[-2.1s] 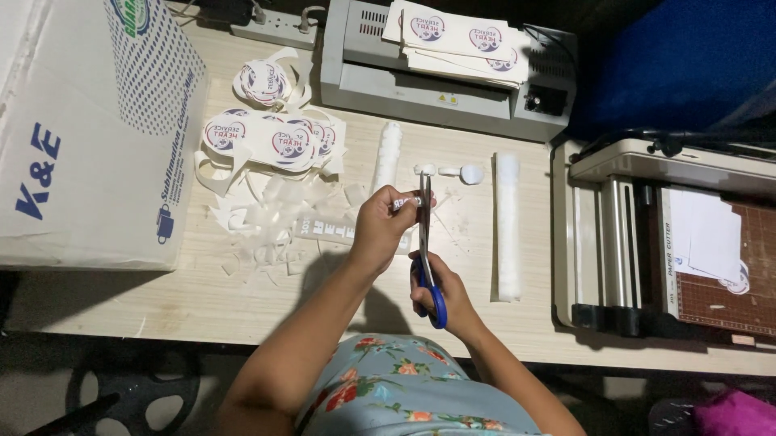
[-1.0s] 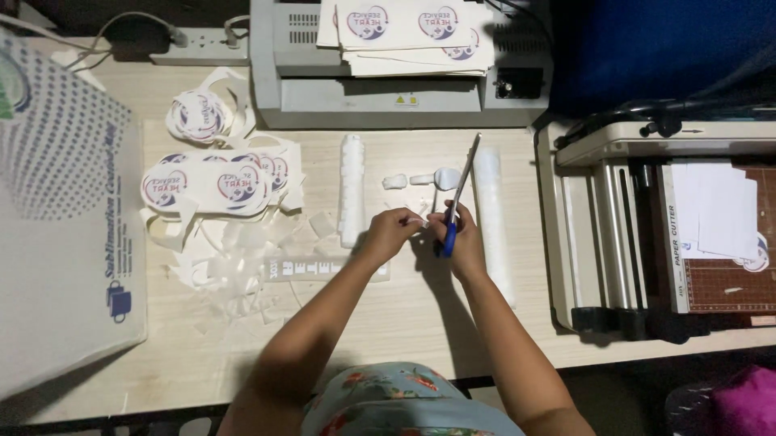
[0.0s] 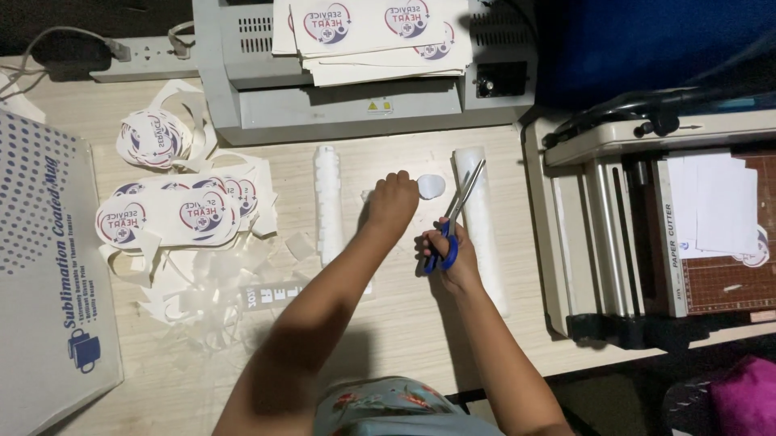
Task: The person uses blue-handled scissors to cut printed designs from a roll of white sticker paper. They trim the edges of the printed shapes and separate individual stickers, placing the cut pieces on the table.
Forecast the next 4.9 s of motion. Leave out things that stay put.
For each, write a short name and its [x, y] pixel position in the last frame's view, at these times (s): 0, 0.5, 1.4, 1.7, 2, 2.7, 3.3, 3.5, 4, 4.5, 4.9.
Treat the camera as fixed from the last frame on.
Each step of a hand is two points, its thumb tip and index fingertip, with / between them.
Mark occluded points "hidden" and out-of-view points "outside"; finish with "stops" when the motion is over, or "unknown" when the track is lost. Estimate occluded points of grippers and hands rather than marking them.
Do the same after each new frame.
blue-handled scissors: [453, 218] [457, 236] [373, 263] [370, 263] [372, 259] [373, 246] [373, 250] [382, 252] [414, 284] [467, 250] [434, 271]
long translucent strip with white lettering: [291, 292] [291, 292] [291, 292] [305, 297] [306, 293] [311, 266] [310, 273] [316, 259] [334, 289] [336, 336] [294, 276]
left hand: [409, 193]/[410, 193] [400, 197]/[403, 189] [362, 337]/[356, 317] [366, 341]/[356, 316] [367, 340]/[357, 313] [363, 339]/[356, 323] [344, 286]/[359, 278] [340, 269]/[351, 261] [327, 269]/[339, 242] [299, 292]/[339, 292] [364, 269]/[362, 254]
right hand: [431, 232]/[438, 220] [437, 250]/[442, 238] [385, 288]/[379, 257] [382, 284]/[376, 257] [385, 282]/[380, 254] [373, 274]/[375, 249] [368, 291]/[368, 254] [367, 301]/[370, 256] [391, 327]/[400, 283] [421, 279]/[448, 229] [390, 313]/[415, 253]

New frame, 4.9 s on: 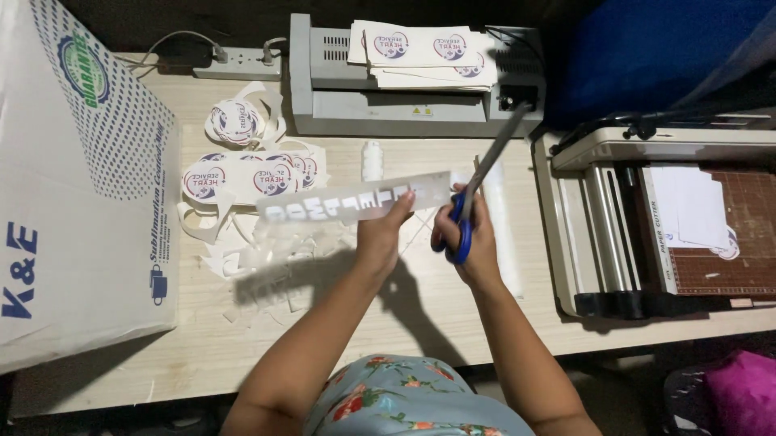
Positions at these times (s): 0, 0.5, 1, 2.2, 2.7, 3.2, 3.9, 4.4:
blue-handled scissors: [470, 191] [422, 253] [404, 252] [405, 255] [426, 242] [425, 241] [418, 242] [422, 247]
long translucent strip with white lettering: [358, 202] [333, 203] [311, 216] [314, 217] [342, 210] [342, 206] [338, 207] [312, 203]
left hand: [413, 197]/[408, 194] [397, 193]/[396, 181] [378, 197]/[379, 189] [378, 200]/[380, 191] [403, 200]/[406, 196] [400, 196]/[403, 195] [397, 202]/[397, 202] [368, 189]/[365, 185]
right hand: [438, 219]/[453, 186] [416, 312]/[404, 251] [392, 299]/[388, 260] [394, 299]/[393, 267] [421, 281]/[411, 252] [416, 279]/[415, 255] [410, 278]/[408, 256] [423, 285]/[406, 264]

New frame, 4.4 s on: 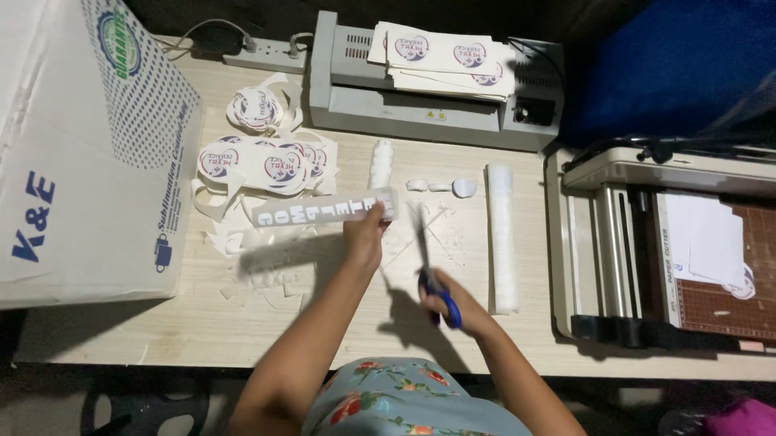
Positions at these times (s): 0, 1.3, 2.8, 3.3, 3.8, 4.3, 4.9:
blue-handled scissors: [427, 266] [454, 209] [418, 252] [422, 261] [456, 207] [420, 252] [417, 252]
long translucent strip with white lettering: [324, 211] [357, 242] stops
small translucent sticker with white digits: hidden [419, 198] [416, 199] [402, 216] [412, 226] [405, 200] [405, 199]
left hand: [380, 203]/[378, 198] [415, 202]/[416, 207] [414, 207]/[414, 210] [400, 223]/[394, 224] [413, 235]/[409, 223] [411, 201]/[414, 202] [413, 200]/[416, 204]
right hand: [423, 305]/[409, 282] [431, 235]/[440, 209] [403, 287]/[403, 258] [418, 277]/[406, 267] [426, 232]/[438, 208] [405, 296]/[407, 250] [403, 292]/[403, 257]

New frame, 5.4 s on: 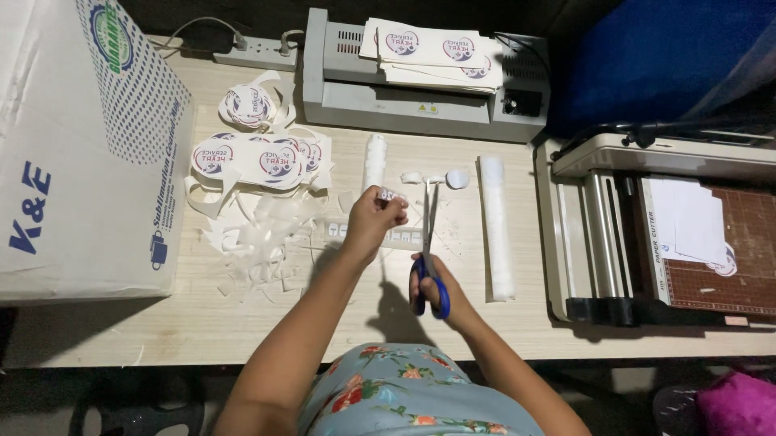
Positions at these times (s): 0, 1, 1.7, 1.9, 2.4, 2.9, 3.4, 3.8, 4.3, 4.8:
blue-handled scissors: [427, 251] [466, 188] [422, 230] [421, 233] [415, 252] [435, 245] [464, 192] [464, 193] [455, 210] [421, 212]
long translucent strip with white lettering: [383, 235] [383, 235] [383, 235] [383, 235] [383, 235] [383, 235] [383, 235] [383, 235] [383, 235] [371, 226]
small translucent sticker with white digits: [390, 196] [422, 205] [408, 184] [407, 186] [400, 196] [402, 214] [432, 204] [423, 166] [419, 165] hidden
left hand: [398, 197]/[397, 199] [427, 210]/[425, 211] [409, 186]/[410, 195] [408, 187]/[408, 196] [401, 196]/[400, 203] [399, 213]/[396, 212] [427, 201]/[432, 196] [419, 168]/[419, 169] [413, 177]/[409, 170] [405, 270]/[402, 269]
right hand: [417, 278]/[413, 258] [437, 210]/[447, 187] [414, 272]/[406, 237] [412, 272]/[405, 241] [399, 284]/[404, 261] [433, 259]/[421, 251] [443, 205]/[449, 194] [443, 204]/[453, 196] [439, 221]/[454, 207] [422, 232]/[423, 208]

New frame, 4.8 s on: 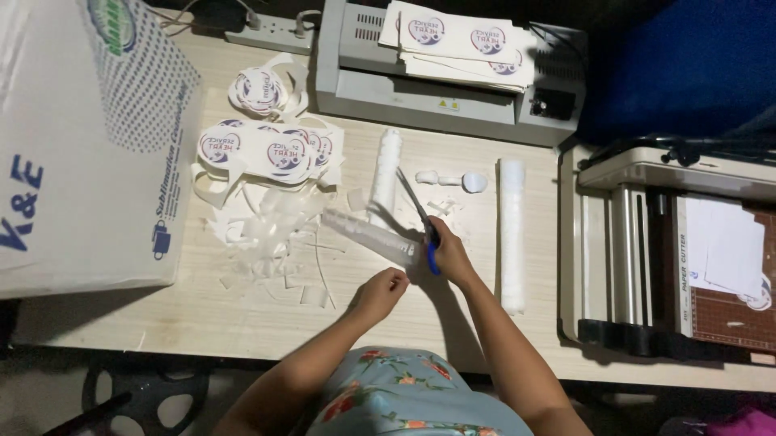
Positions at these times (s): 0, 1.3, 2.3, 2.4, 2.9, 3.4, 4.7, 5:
blue-handled scissors: [426, 222] [405, 270] [406, 268] [406, 267] [413, 260] [420, 256] [431, 245] [432, 246]
long translucent strip with white lettering: [372, 236] [413, 138] [414, 135] [408, 134] [429, 150] [441, 159] [434, 196] [438, 205]
left hand: [406, 280]/[404, 279] [390, 215]/[389, 216] [391, 216]/[392, 217] [390, 214]/[392, 212] [402, 226]/[402, 205] [408, 229]/[409, 208] [426, 210]/[419, 227] [430, 217]/[419, 235]
right hand: [426, 243]/[428, 218] [397, 313]/[390, 267] [389, 305]/[391, 274] [389, 304]/[391, 274] [402, 297]/[396, 259] [411, 289]/[402, 258] [422, 278]/[410, 247] [427, 281]/[409, 253]

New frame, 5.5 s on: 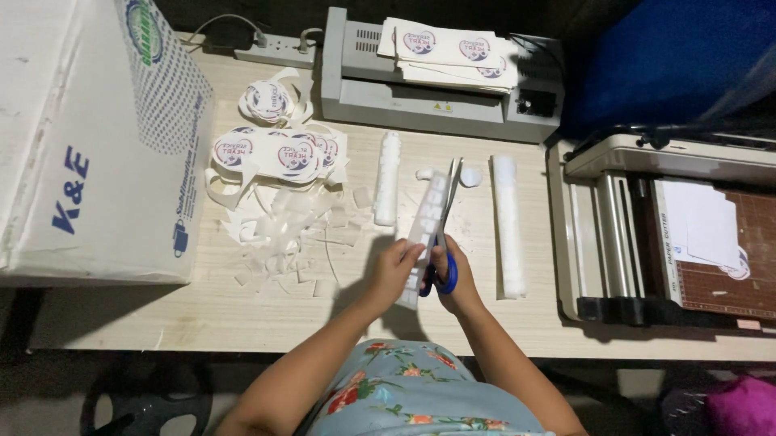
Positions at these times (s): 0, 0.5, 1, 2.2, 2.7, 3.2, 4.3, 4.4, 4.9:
blue-handled scissors: [441, 230] [419, 236] [432, 212] [459, 159] [431, 238] [433, 229] [438, 222] [441, 221] [442, 215]
long translucent strip with white lettering: [423, 239] [373, 288] [373, 268] [428, 161] [403, 125] [411, 129] [432, 150] [432, 156] [433, 180]
left hand: [420, 247]/[418, 257] [371, 292]/[367, 299] [374, 264]/[364, 263] [432, 212]/[433, 195] [416, 172]/[415, 133] [421, 174]/[421, 133] [429, 207]/[434, 171] [430, 216]/[438, 179] [424, 240]/[436, 208]
right hand: [436, 248]/[423, 241] [412, 251]/[413, 243] [421, 252]/[422, 205] [434, 177]/[445, 158] [430, 280]/[415, 242] [426, 256]/[418, 239] [430, 244]/[421, 231] [435, 239]/[422, 231] [437, 231]/[424, 221]

